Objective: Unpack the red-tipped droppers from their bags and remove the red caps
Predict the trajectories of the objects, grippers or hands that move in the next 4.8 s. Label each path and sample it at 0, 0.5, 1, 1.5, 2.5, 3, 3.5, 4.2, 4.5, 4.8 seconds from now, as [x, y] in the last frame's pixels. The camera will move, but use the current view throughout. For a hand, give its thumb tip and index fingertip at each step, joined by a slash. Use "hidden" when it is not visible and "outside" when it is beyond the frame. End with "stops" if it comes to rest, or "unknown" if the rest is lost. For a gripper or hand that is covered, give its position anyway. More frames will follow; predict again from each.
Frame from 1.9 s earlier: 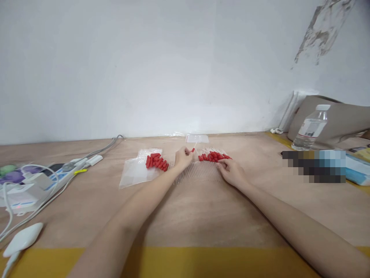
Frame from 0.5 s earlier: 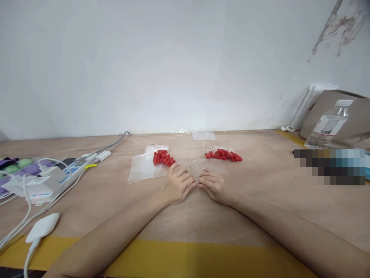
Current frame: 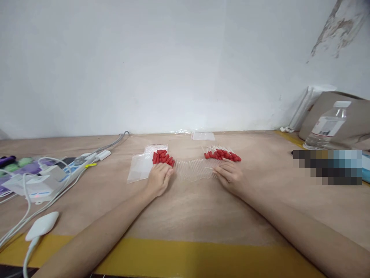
red rubber dropper cap: hidden hidden hidden hidden [209, 154] [191, 159] [192, 177] [194, 180] [182, 173] [173, 167]
clear glass dropper tube: hidden hidden hidden hidden hidden [195, 152] [200, 172] [198, 179] [198, 183] [209, 173]
left hand: [173, 170]/[174, 174] [159, 159]/[155, 151] [159, 161]/[158, 159] [195, 182]/[197, 164] [211, 153]/[206, 156] [191, 160]/[188, 166] [190, 178]/[188, 179] [195, 181]/[194, 181] [194, 182]/[190, 186] [184, 178]/[183, 182]
right hand: [214, 174]/[209, 171] [212, 165]/[210, 164] [203, 175]/[205, 169] [205, 184]/[203, 162] [212, 179]/[214, 161] [208, 173]/[209, 164] [205, 178]/[202, 170] [200, 181]/[199, 181] [203, 183]/[201, 182] [217, 174]/[211, 172]

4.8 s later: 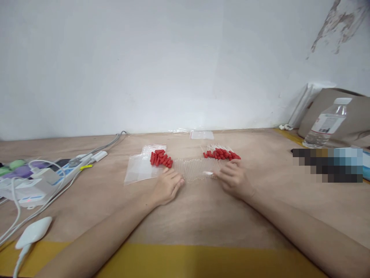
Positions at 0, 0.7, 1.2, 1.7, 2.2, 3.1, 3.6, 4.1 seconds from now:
red rubber dropper cap: [171, 168] [153, 156] [152, 154] hidden hidden hidden hidden hidden
red rubber dropper cap: hidden hidden hidden hidden [196, 147] [188, 179] [164, 165] [146, 155]
clear glass dropper tube: hidden hidden hidden hidden [198, 141] [195, 180] [196, 185] [221, 160]
left hand: [183, 179]/[181, 184] [156, 161]/[154, 158] [157, 156]/[158, 155] [206, 154]/[200, 156] [199, 147]/[196, 148] [188, 182]/[191, 178] [190, 183]/[190, 187] [147, 156]/[149, 155]
right hand: [217, 174]/[210, 172] [230, 165]/[228, 163] [224, 165]/[221, 165] [227, 164]/[224, 156] [225, 163]/[223, 156] [200, 182]/[198, 187] [203, 187]/[201, 188] [227, 164]/[226, 164]

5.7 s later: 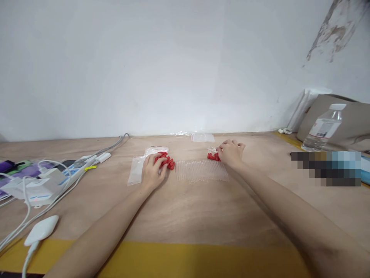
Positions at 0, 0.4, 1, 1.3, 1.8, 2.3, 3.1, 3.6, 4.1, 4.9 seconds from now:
red rubber dropper cap: hidden [207, 175] [201, 183] [202, 184] [212, 176] [232, 162] hidden hidden hidden hidden
clear glass dropper tube: hidden [196, 175] [196, 183] [196, 184] [190, 177] [176, 164] hidden hidden hidden hidden
left hand: [166, 165]/[167, 160] [191, 176]/[193, 167] [193, 182]/[192, 183] [193, 183]/[191, 186] [184, 177]/[182, 183] [174, 167]/[177, 165] [188, 184]/[189, 167] [187, 182]/[191, 171] [177, 183]/[182, 169] [193, 181]/[196, 178]
right hand: [219, 147]/[219, 152] [211, 171]/[207, 173] [201, 184]/[201, 183] [206, 183]/[202, 184] [218, 175]/[212, 175] [231, 165]/[230, 165] [227, 157]/[228, 154] [221, 153]/[220, 156] [221, 151]/[220, 154] [200, 185]/[200, 181]

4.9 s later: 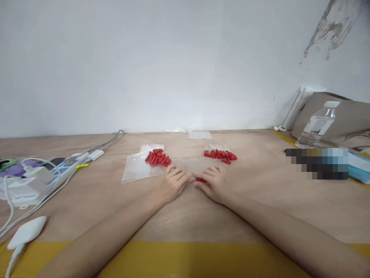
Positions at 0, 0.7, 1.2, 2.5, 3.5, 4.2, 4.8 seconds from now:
red rubber dropper cap: [200, 180] [199, 180] [238, 149] hidden hidden hidden hidden
clear glass dropper tube: [193, 178] [193, 180] [172, 158] hidden hidden hidden hidden
left hand: [189, 179]/[192, 175] [189, 180]/[188, 181] [169, 164]/[174, 157] [174, 178]/[177, 169] [191, 177]/[194, 173] [192, 180]/[192, 181] [192, 182]/[191, 185]
right hand: [196, 183]/[196, 178] [202, 181]/[197, 180] [237, 151]/[235, 148] [219, 153]/[222, 150] [206, 177]/[203, 173] [203, 182]/[198, 181] [208, 182]/[199, 182]

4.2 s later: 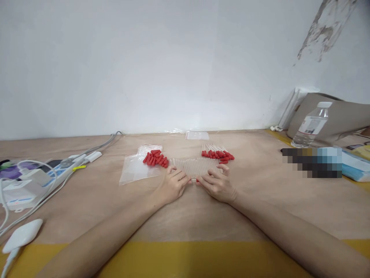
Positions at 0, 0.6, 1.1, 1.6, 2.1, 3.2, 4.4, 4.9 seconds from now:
red rubber dropper cap: [197, 181] [199, 181] [226, 154] [224, 163] hidden hidden hidden hidden
clear glass dropper tube: [193, 181] [193, 182] [166, 158] [172, 166] hidden hidden hidden hidden
red rubber dropper cap: hidden hidden hidden hidden hidden [197, 175] [199, 178] [232, 151]
clear glass dropper tube: hidden hidden hidden hidden hidden [190, 176] [194, 179] [172, 158]
left hand: [190, 180]/[190, 181] [189, 182]/[189, 185] [163, 163]/[167, 160] [170, 165]/[172, 166] [179, 176]/[179, 165] [188, 177]/[188, 176] [189, 180]/[188, 181] [169, 165]/[174, 157]
right hand: [200, 182]/[196, 181] [206, 182]/[196, 182] [230, 157]/[225, 154] [228, 166]/[226, 167] [228, 153]/[231, 152] [203, 175]/[198, 173] [203, 179]/[195, 178] [234, 153]/[231, 150]

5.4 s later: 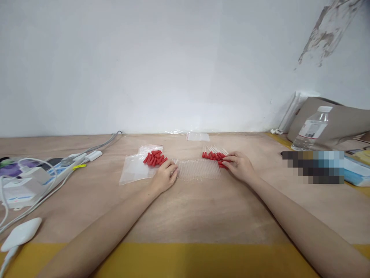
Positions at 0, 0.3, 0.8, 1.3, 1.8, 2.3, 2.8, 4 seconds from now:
red rubber dropper cap: hidden hidden hidden [197, 174] [197, 177] [197, 177] [219, 159] [223, 167]
clear glass dropper tube: hidden hidden hidden [186, 174] [191, 176] [191, 177] [177, 165] [178, 169]
left hand: [177, 169]/[179, 169] [180, 173]/[182, 170] [181, 177]/[182, 169] [183, 174]/[186, 164] [189, 176]/[189, 176] [188, 177]/[187, 178] [174, 169]/[176, 172] [182, 174]/[182, 166]
right hand: [225, 161]/[223, 160] [232, 155]/[231, 154] [222, 150]/[223, 153] [202, 175]/[197, 173] [196, 178]/[196, 177] [202, 176]/[198, 175] [219, 162]/[215, 161] [226, 168]/[225, 169]

